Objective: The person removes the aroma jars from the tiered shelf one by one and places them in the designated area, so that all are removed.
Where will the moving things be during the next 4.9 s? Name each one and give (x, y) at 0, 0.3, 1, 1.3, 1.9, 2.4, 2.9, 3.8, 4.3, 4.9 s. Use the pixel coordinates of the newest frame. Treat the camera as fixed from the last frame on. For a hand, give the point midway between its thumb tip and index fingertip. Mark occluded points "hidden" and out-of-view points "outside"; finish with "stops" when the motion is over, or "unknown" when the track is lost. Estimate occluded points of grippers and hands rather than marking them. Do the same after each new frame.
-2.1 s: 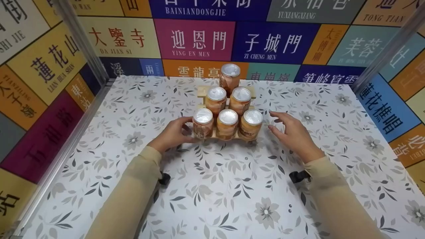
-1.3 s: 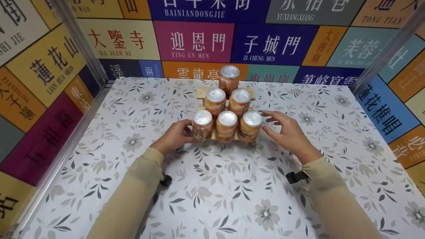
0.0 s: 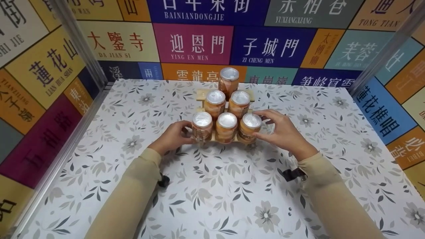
orange aroma jar with silver lid: (250, 127) (250, 128) (266, 129) (274, 129) (272, 120) (270, 117) stops
right hand: (256, 121) (255, 121) (270, 123) (279, 122) (278, 112) (276, 110) (274, 112) (246, 122) (236, 123) (234, 125)

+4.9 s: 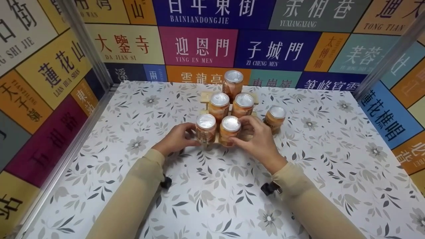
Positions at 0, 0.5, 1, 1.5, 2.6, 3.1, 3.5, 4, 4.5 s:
orange aroma jar with silver lid: (230, 131) (230, 131) (229, 132) (235, 133) (296, 126) (295, 122) stops
right hand: (238, 127) (237, 127) (236, 129) (242, 129) (304, 119) (302, 116) (302, 114) (275, 119) (238, 128)

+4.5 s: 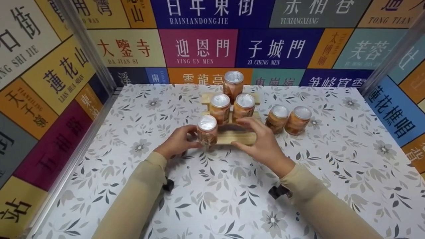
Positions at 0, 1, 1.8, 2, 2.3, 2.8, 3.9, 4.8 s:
brownish aroma jar with silver lid: (207, 130) (208, 130) (209, 132) (211, 132) (219, 134) (251, 139) (322, 125) (322, 124)
right hand: (239, 129) (215, 128) (215, 129) (216, 130) (224, 132) (258, 136) (329, 120) (332, 117)

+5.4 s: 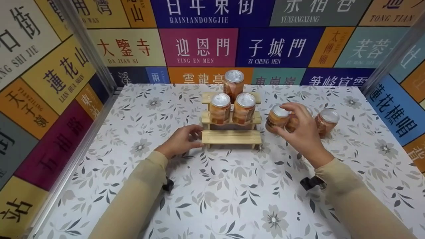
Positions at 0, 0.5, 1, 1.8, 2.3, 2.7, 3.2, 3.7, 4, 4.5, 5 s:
orange aroma jar with silver lid: (244, 108) (244, 108) (244, 109) (269, 118) (281, 131) stops
right hand: (282, 113) (255, 102) (250, 101) (275, 111) (288, 124) (286, 128) (286, 128) (279, 121) (259, 115) (236, 106) (226, 103)

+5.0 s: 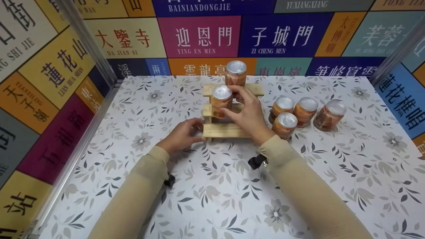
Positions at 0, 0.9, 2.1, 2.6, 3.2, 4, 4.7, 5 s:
orange aroma jar with silver lid: (222, 102) (230, 106) (275, 118) (305, 119) (318, 124) (309, 130) (306, 128) (306, 128)
right hand: (228, 95) (235, 100) (282, 114) (313, 115) (328, 119) (318, 124) (308, 111) (287, 104)

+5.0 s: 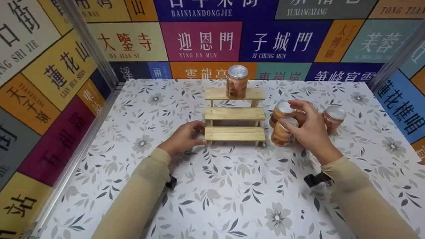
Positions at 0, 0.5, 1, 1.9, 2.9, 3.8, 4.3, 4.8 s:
brownish aroma jar with silver lid: (237, 82) (237, 82) (237, 82) (253, 91) (278, 111) (324, 120) (350, 126) (345, 134)
right hand: (288, 108) (256, 85) (241, 73) (256, 82) (283, 102) (332, 112) (356, 116) (354, 124)

